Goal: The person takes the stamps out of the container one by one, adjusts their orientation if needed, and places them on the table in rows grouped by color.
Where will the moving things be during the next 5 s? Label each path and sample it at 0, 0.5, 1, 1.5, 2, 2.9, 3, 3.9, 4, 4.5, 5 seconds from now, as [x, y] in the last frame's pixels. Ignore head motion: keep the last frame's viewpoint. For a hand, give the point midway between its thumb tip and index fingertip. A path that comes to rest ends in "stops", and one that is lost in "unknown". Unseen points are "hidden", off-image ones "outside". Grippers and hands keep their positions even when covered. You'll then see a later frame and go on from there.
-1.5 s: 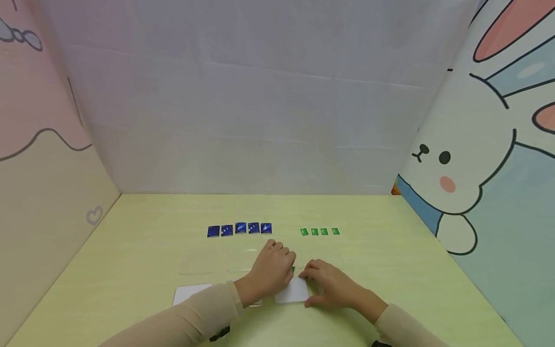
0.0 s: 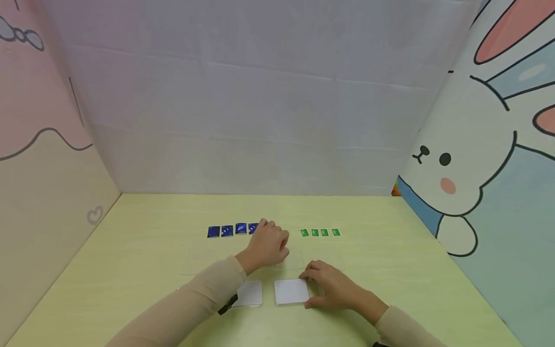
small green stamp: hidden [286, 247] [288, 238] [290, 234] [292, 233] [296, 234] stops
left hand: [281, 248] [283, 242] [287, 235] [289, 230] [291, 230] [294, 230] [294, 231] [289, 229] [288, 230] [286, 234] [290, 239]

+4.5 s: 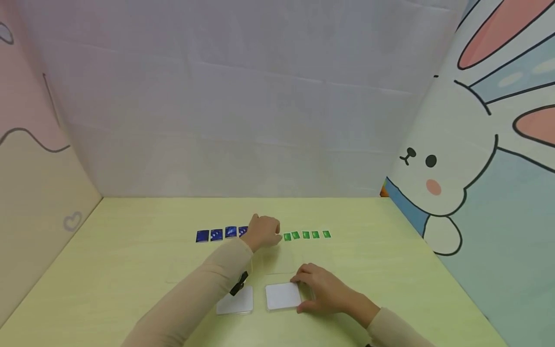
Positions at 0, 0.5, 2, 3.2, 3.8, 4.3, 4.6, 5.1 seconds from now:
left hand: [277, 236] [280, 241] [300, 279] [320, 288] [321, 287] [317, 285] [316, 281] [320, 279]
right hand: [292, 297] [293, 296] [319, 294] [330, 291] stops

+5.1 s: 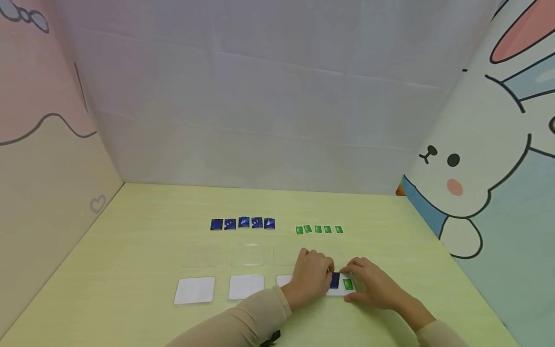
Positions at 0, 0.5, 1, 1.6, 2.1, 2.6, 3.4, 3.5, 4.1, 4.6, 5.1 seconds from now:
dark blue stamp: [334, 280] [333, 279] [332, 278] [333, 278] [333, 279] [331, 275] [322, 266] [320, 264] [305, 258] [295, 254] [284, 250]
left hand: [330, 273] [330, 273] [330, 273] [328, 271] [328, 272] [327, 273] [317, 262] [314, 261] [299, 255] [287, 253] [277, 250]

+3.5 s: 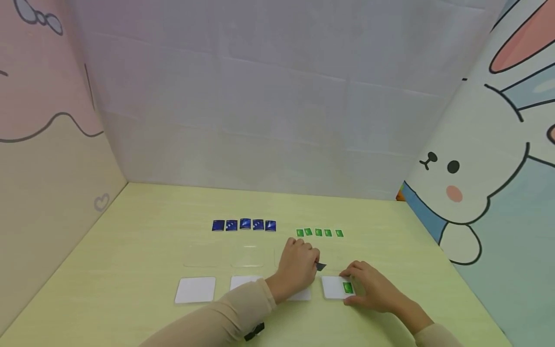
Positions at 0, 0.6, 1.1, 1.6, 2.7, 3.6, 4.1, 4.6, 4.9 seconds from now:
dark blue stamp: [320, 266] [305, 260] [295, 255] [285, 251] [255, 244] [236, 237] [229, 234] [219, 226] [213, 224]
left hand: [314, 263] [299, 257] [288, 255] [278, 251] [247, 245] [229, 238] [223, 231] [214, 224] [208, 221]

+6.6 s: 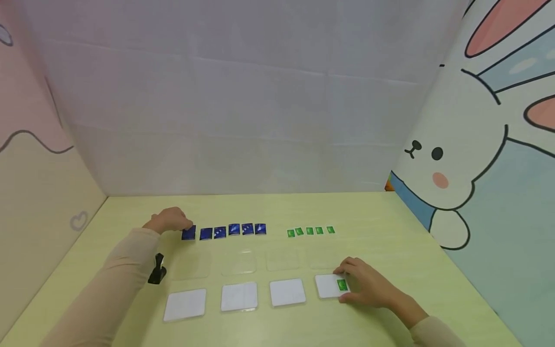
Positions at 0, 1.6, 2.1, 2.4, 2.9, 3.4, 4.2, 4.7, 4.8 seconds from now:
left hand: [182, 227] [185, 231] [188, 233] [194, 235] [216, 239] [247, 246] [286, 261] [301, 273] [305, 275]

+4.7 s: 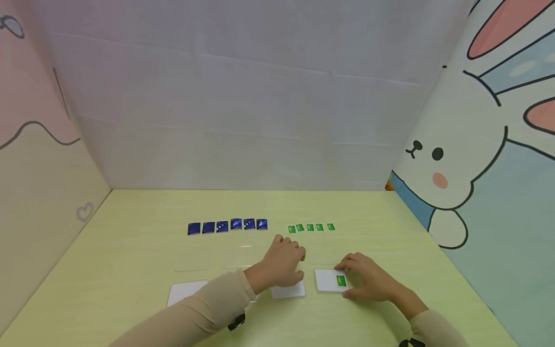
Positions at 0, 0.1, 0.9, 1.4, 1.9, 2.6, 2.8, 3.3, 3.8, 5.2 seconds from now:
left hand: [301, 268] [305, 270] [333, 273] [337, 273] [337, 276] [334, 275] [333, 275] [338, 276] [335, 275] [332, 268]

